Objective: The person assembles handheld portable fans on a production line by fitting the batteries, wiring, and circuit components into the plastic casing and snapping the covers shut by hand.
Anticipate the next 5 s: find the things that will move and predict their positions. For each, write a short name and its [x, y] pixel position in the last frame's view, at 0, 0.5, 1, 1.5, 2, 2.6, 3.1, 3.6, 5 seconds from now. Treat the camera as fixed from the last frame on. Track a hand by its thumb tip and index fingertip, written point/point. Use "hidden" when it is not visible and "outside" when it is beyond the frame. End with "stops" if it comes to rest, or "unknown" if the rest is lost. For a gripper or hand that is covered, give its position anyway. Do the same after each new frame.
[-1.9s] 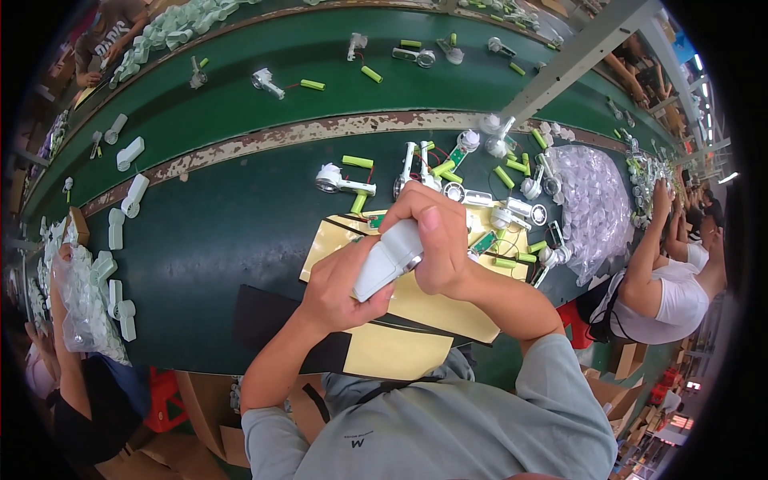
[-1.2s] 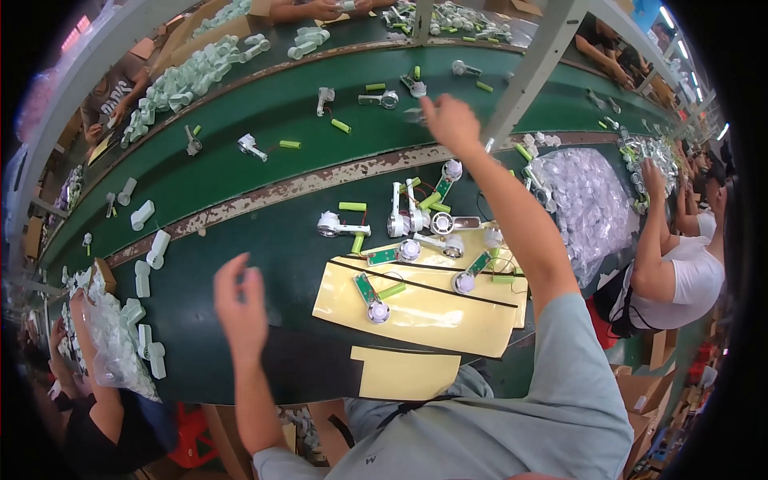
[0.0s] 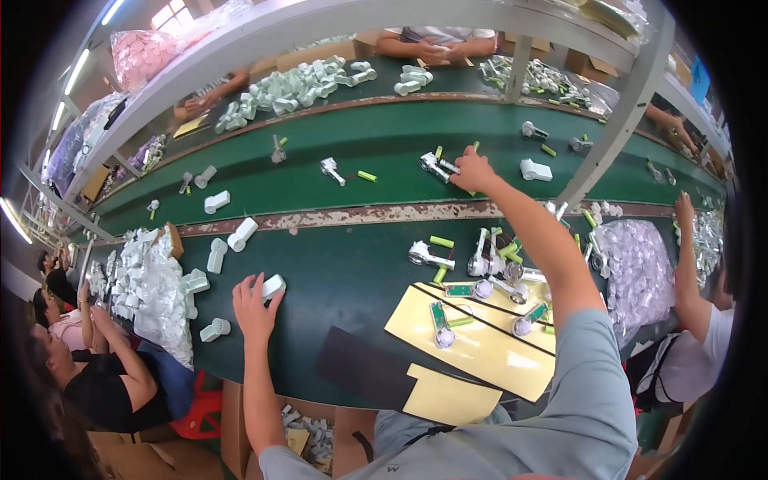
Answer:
mint plastic fan casing: [271, 287] [396, 273] [422, 274] [400, 283] [411, 280] [415, 279] [395, 273] [398, 274] [417, 283]
fan cover with circuit and battery: [434, 167] [537, 219] [506, 286] [427, 313] [430, 343] [432, 341] [399, 304] [399, 305] [404, 311]
fan cover with circuit and battery: [451, 168] [519, 231] [540, 237] stops
fan cover with circuit and battery: [514, 187] [518, 221] [515, 234] stops
left hand: [277, 293]/[260, 277] [378, 288]/[375, 265] [375, 266]/[402, 264] [404, 282]/[410, 262] [395, 285]/[407, 256] [423, 301]/[404, 258] [405, 285]/[404, 251] [408, 281]/[399, 243] [424, 302]/[416, 254]
right hand: [452, 175]/[457, 167] [537, 236]/[541, 224] [497, 306]/[484, 287] [458, 329]/[448, 306] [443, 342]/[423, 343] [441, 359]/[435, 339] [412, 391]/[414, 375] [426, 396]/[425, 389] [447, 386]/[445, 372]

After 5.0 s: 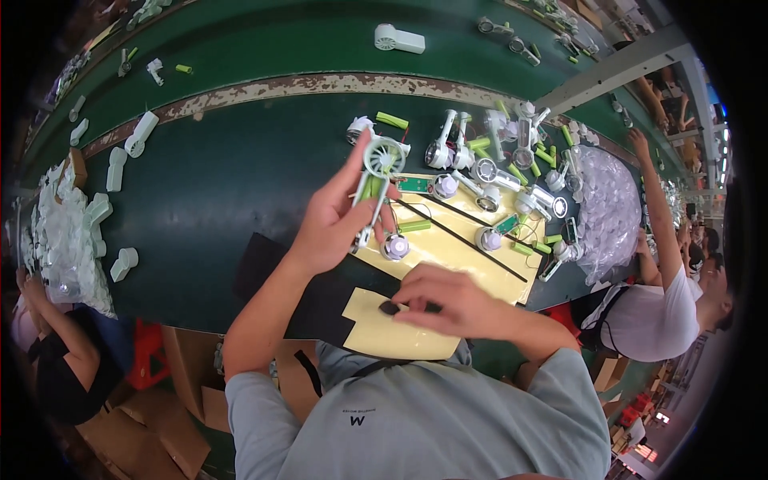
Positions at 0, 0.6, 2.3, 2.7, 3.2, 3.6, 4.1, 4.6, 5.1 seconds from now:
mint plastic fan casing: [377, 175] [383, 224] [393, 227] [393, 226] [395, 226] [397, 226] [396, 225] [400, 222] [404, 222]
fan cover with circuit and battery: [362, 236] [371, 262] [414, 199] [405, 196] [407, 199] [409, 206] [408, 208] [408, 205] [410, 212]
small black foam pad: [389, 307] [386, 234] [390, 222] [391, 218] [391, 220] hidden hidden hidden hidden
left hand: [372, 201]/[362, 134] [383, 248]/[405, 189] [370, 211]/[410, 197] [373, 212]/[396, 204] [363, 209]/[394, 201] [387, 231]/[403, 196] [401, 229]/[408, 196] [406, 235]/[405, 187] [406, 241]/[405, 192]
right hand: [403, 315]/[400, 297] [408, 242]/[404, 226] [439, 216]/[430, 182] [432, 213]/[420, 174] [436, 214]/[418, 178] [441, 218]/[418, 186] [440, 225]/[419, 192] [442, 215]/[414, 191] [443, 217]/[413, 196]

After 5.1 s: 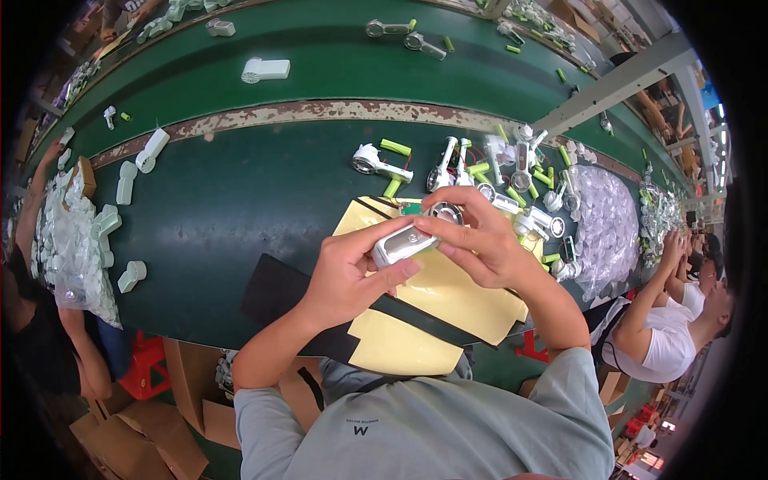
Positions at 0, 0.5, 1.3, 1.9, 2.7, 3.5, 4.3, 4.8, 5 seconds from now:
mint plastic fan casing: [408, 245] [420, 246] [404, 245] [395, 251] [391, 238] [500, 69] stops
mint plastic fan casing: [131, 276] [131, 276] [131, 276] [131, 276] [131, 276] [138, 274] [367, 241] [388, 217] [392, 209]
fan cover with circuit and battery: [415, 238] [428, 261] [421, 258] [423, 264] [419, 247] hidden hidden hidden hidden
fan cover with circuit and battery: [422, 44] [422, 44] [422, 44] [422, 44] [422, 44] [422, 44] [487, 148] [421, 299] [414, 305]
left hand: [411, 265]/[411, 219] [423, 275]/[413, 217] [417, 266]/[411, 225] [405, 274]/[403, 234] [400, 255]/[399, 223] [158, 270]/[135, 255] [315, 200]/[350, 189] [372, 209]/[368, 176] [387, 221]/[370, 174]
right hand: [446, 242]/[418, 223] [452, 203]/[430, 210] [455, 206]/[424, 216] [466, 219]/[423, 227] [452, 198]/[417, 206] [352, 67]/[350, 37] [452, 170]/[454, 129] [405, 308]/[410, 279] [397, 314]/[406, 287]

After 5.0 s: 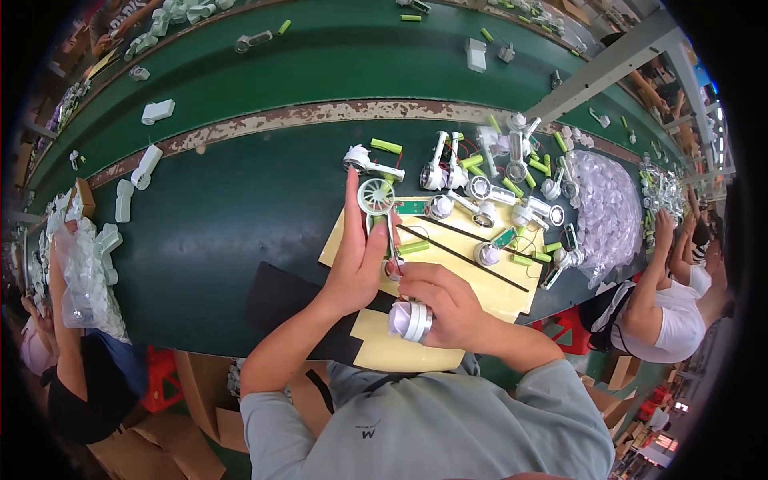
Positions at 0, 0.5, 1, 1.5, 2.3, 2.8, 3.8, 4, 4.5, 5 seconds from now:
mint plastic fan casing: [378, 214] [398, 216] [349, 194] [350, 198] [385, 216] [407, 232] [378, 198] [386, 203] [412, 258] [419, 250]
fan cover with circuit and battery: [407, 308] [386, 323] [365, 255] [368, 252] [375, 269] [385, 281] [377, 280] [378, 282] [418, 233] [422, 226]
small black foam pad: hidden hidden hidden hidden [386, 347] [402, 249] [371, 221] [373, 217] [402, 252] [407, 249]
left hand: [380, 223]/[360, 175] [395, 244]/[374, 184] [368, 210]/[344, 150] [369, 208]/[343, 148] [390, 227]/[388, 174] [392, 256]/[418, 212] [369, 231]/[361, 165] [366, 221]/[371, 173] [376, 242]/[414, 232] [388, 245]/[409, 237]
right hand: [397, 314]/[403, 288] [397, 312]/[389, 295] [363, 354]/[357, 339] [356, 351]/[358, 339] [397, 359]/[389, 340] [429, 252]/[422, 240] [381, 320]/[406, 264] [374, 311]/[393, 269] [460, 238]/[433, 209] [454, 240]/[432, 211]

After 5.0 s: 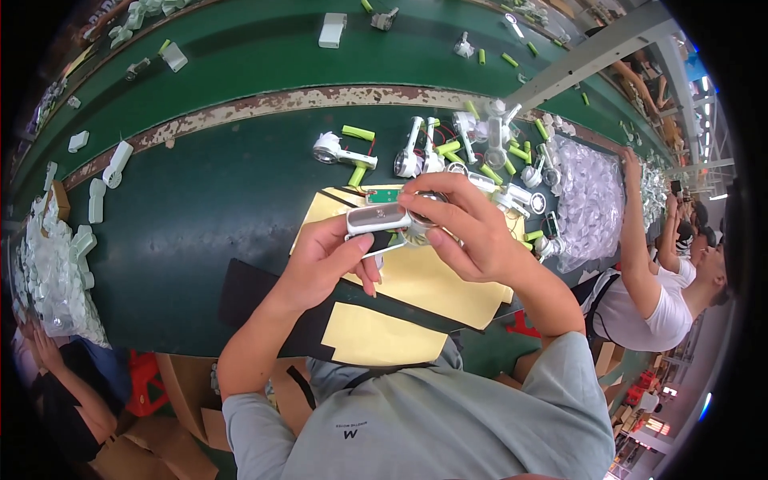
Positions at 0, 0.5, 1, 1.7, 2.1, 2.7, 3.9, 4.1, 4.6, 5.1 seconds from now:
mint plastic fan casing: [390, 241] [390, 242] [387, 241] [386, 238] [390, 240] [392, 243] [373, 110] [350, 51] stops
fan cover with circuit and battery: [391, 216] [386, 219] [388, 226] [389, 231] [398, 257] [407, 257] [384, 102] hidden hidden hidden
fan cover with circuit and battery: hidden hidden [504, 70] [504, 70] [504, 70] [504, 70] [504, 70] [504, 70] [489, 50] [523, 218]
left hand: [360, 236]/[382, 227] [372, 252]/[380, 229] [377, 252]/[375, 217] [384, 253]/[371, 216] [403, 278]/[385, 227] [391, 271]/[378, 224] [328, 199]/[320, 176] [200, 194]/[191, 174] [114, 211]/[92, 208] [142, 177]/[121, 170]
right hand: [430, 229]/[406, 199] [428, 236]/[402, 206] [436, 233]/[404, 210] [435, 228]/[400, 214] [408, 199]/[403, 212] [437, 209]/[408, 210] [403, 70]/[403, 87] [415, 51]/[418, 54] [467, 72]/[466, 50] [472, 203]/[471, 151]

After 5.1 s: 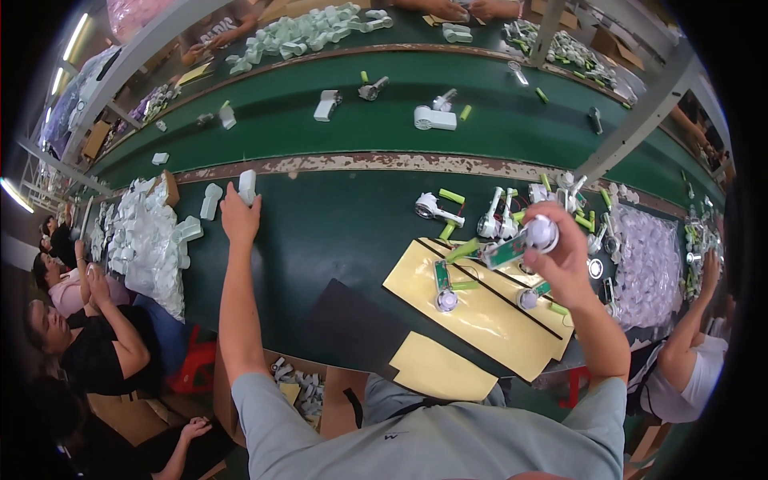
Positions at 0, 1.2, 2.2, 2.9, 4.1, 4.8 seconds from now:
mint plastic fan casing: [247, 187] [446, 263] [416, 245] [410, 233] [434, 245] [424, 267]
fan cover with circuit and battery: [522, 241] [514, 285] [467, 305] [400, 298] [412, 294] [413, 300]
small black foam pad: hidden hidden hidden hidden [419, 364] [430, 271]
left hand: [253, 196]/[235, 185] [432, 284]/[416, 261] [411, 244]/[413, 214] [409, 242]/[404, 202] [424, 254]/[433, 227] [421, 277]/[446, 253]
right hand: [526, 255]/[527, 213] [518, 295]/[523, 270] [467, 317]/[479, 294] [422, 370]/[419, 358] [439, 371]/[424, 355] [446, 278]/[442, 261]

